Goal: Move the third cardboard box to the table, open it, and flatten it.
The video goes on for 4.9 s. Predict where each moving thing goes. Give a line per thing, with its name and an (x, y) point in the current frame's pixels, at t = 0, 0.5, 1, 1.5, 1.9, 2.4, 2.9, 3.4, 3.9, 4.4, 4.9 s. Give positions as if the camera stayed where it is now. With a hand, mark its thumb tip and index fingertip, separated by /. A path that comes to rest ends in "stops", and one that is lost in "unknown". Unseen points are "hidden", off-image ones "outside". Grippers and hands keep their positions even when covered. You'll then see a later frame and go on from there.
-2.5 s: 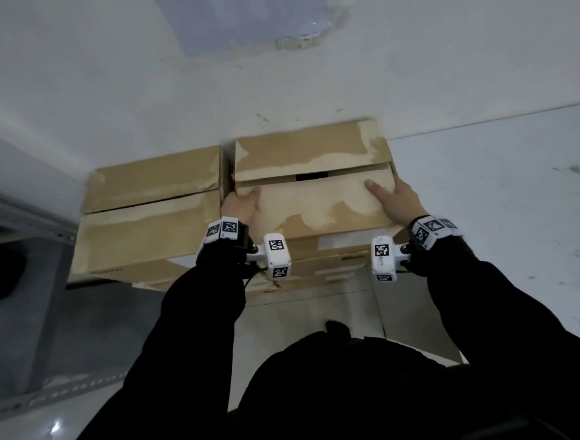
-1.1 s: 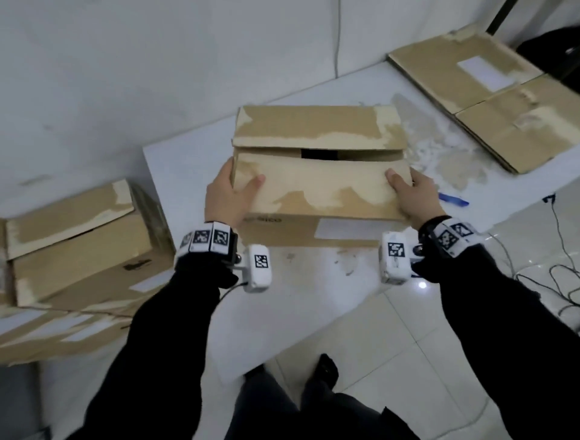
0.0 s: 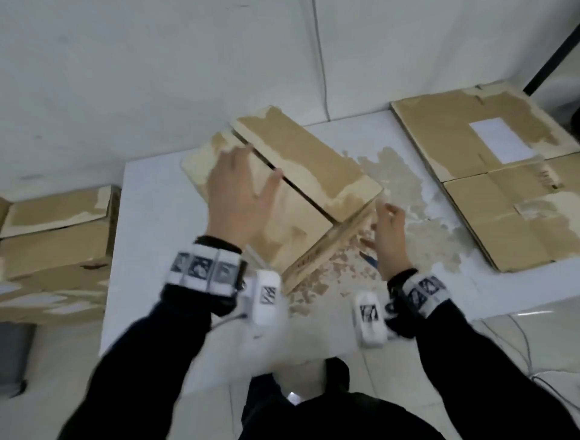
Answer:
cardboard box with torn tape marks: (285, 191) (278, 190) (275, 187) (231, 225) (223, 227) (208, 230) (193, 230) (203, 231) (216, 225) (216, 229) (215, 232)
blue utility knife: (369, 259) (369, 259) (375, 263) (379, 266) (296, 199) (182, 166) (174, 165) (192, 187) (228, 231) (272, 272) (275, 276)
left hand: (273, 165)/(246, 141) (324, 227)/(300, 181) (238, 238)/(186, 223) (204, 249)/(189, 229) (210, 273)/(195, 253) (177, 222)/(155, 195) (177, 226)/(159, 198) (176, 221)/(157, 196) (178, 222)/(159, 197) (204, 234)/(214, 216) (211, 306)/(235, 245)
right hand: (378, 198)/(380, 200) (385, 201)/(366, 198) (326, 220)/(339, 181) (380, 276)/(398, 268) (307, 198)/(305, 206) (192, 170)/(188, 166) (175, 162)/(180, 169) (202, 190)/(197, 189) (233, 235)/(228, 233) (284, 288)/(260, 267) (281, 292)/(264, 268)

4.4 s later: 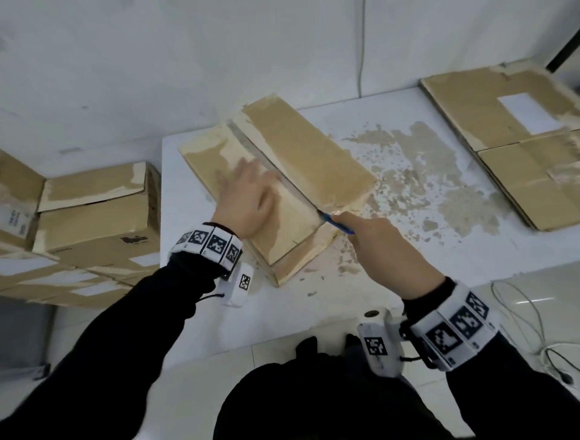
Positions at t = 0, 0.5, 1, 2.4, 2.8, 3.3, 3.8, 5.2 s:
cardboard box with torn tape marks: (281, 184) (287, 183) (285, 182) (292, 168) (303, 174) (334, 196) (329, 212) (334, 210)
blue utility knife: (336, 223) (341, 226) (342, 229) (339, 208) (406, 197) (416, 178) (424, 193) (440, 200)
left hand: (273, 187)/(276, 173) (290, 249)/(299, 200) (292, 241)/(303, 200) (320, 185)/(317, 197) (320, 188)/(312, 194) (302, 195)/(289, 179) (385, 233)/(364, 206) (359, 184)/(345, 186)
right hand: (358, 232)/(332, 214) (357, 234)/(338, 214) (359, 235)/(341, 220) (378, 236)/(355, 216) (418, 201)/(398, 189) (428, 180)/(414, 184) (446, 197)/(440, 199) (449, 203)/(434, 195)

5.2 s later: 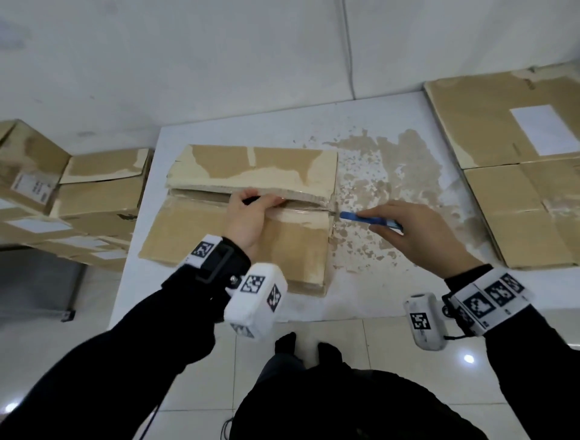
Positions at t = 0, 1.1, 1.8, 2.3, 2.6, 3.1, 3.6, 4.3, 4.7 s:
cardboard box with torn tape marks: (249, 216) (246, 217) (247, 216) (239, 212) (251, 218) (232, 223) (216, 173) (206, 208) (195, 198)
blue utility knife: (367, 220) (391, 237) (401, 253) stops
left hand: (279, 194)/(265, 194) (284, 195)/(270, 188) (253, 304)/(244, 264) (257, 297)/(237, 273) (255, 303)/(236, 264) (152, 254)/(140, 225) (208, 150)/(191, 81) (205, 208)/(222, 154) (200, 198)/(209, 141)
right hand: (371, 224)/(357, 213) (386, 235)/(380, 227) (286, 137)/(300, 126) (233, 212)/(265, 203) (324, 201)/(368, 207) (328, 239)/(330, 232) (274, 262)/(311, 242) (328, 214)/(307, 214) (258, 152)/(257, 139)

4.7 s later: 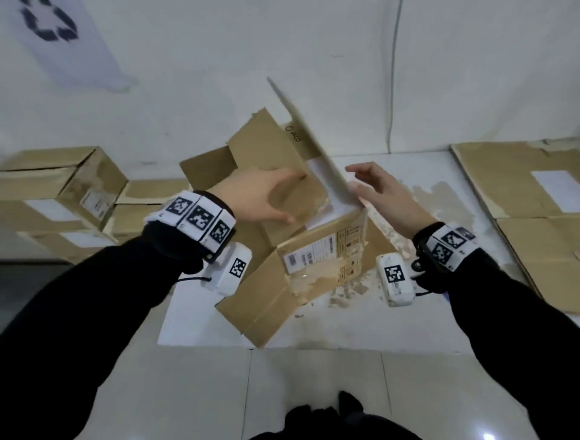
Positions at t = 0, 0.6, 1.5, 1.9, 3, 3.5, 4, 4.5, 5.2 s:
cardboard box with torn tape marks: (285, 218) (281, 214) (275, 237) (274, 239) (297, 239) (295, 238) (296, 239) (306, 247) outside
left hand: (295, 217)/(303, 173) (336, 209)/(319, 187) (314, 246)/(287, 198) (314, 243)/(287, 200) (278, 259)/(263, 239) (292, 211)/(283, 191) (275, 218)/(259, 202) (248, 236)/(235, 242) (492, 180)/(466, 179)
right hand: (346, 184)/(342, 174) (334, 188)/(328, 175) (336, 213)/(324, 210) (351, 180)/(349, 181) (328, 261)/(341, 241) (290, 208)/(295, 192) (318, 214)/(323, 198) (371, 223)/(373, 230) outside

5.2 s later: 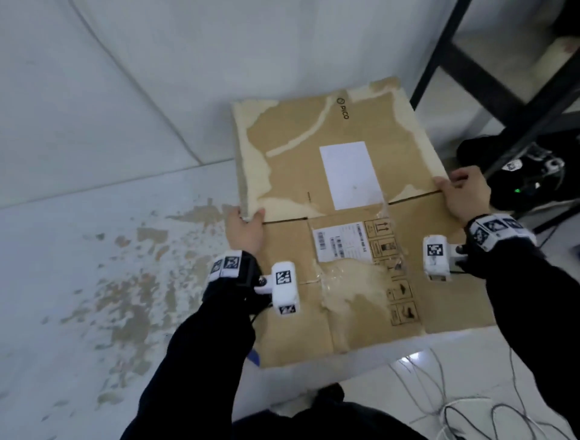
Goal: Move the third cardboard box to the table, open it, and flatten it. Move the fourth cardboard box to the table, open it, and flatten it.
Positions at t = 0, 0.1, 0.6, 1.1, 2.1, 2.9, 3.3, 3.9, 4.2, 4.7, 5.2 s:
cardboard box with torn tape marks: (353, 218) (368, 210) (380, 213) (380, 212) hidden hidden hidden hidden hidden hidden (326, 222)
left hand: (259, 207)/(243, 205) (282, 203)/(271, 205) (314, 228)/(286, 206) (304, 256)/(291, 236) outside outside outside outside outside outside outside
right hand: (439, 175)/(453, 175) (443, 171)/(455, 171) (381, 243)/(405, 213) (385, 237)/(407, 210) outside outside outside outside outside outside outside

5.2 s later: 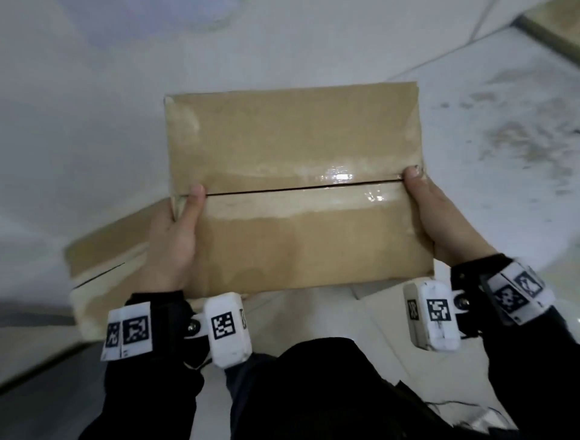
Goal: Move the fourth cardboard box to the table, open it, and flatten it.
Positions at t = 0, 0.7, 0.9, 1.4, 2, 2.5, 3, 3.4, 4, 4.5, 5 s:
brown cardboard box with white label: (299, 189) (473, 147) (483, 138) (482, 134) (494, 113) (517, 84) (517, 63) (489, 97) (470, 111) (466, 120) (466, 119)
blue utility knife: outside outside outside outside outside outside outside outside outside (547, 32) (512, 31)
left hand: (194, 183)/(193, 184) (458, 122)/(444, 129) (481, 111)/(469, 119) (504, 96)/(479, 115) outside outside outside/(563, 120) outside/(567, 91) (577, 127)/(544, 117) (538, 90)/(499, 77) (546, 95)/(498, 79)
right hand: (408, 165)/(388, 161) outside outside outside outside outside outside outside outside (557, 36)/(535, 35) (524, 26)/(509, 31)

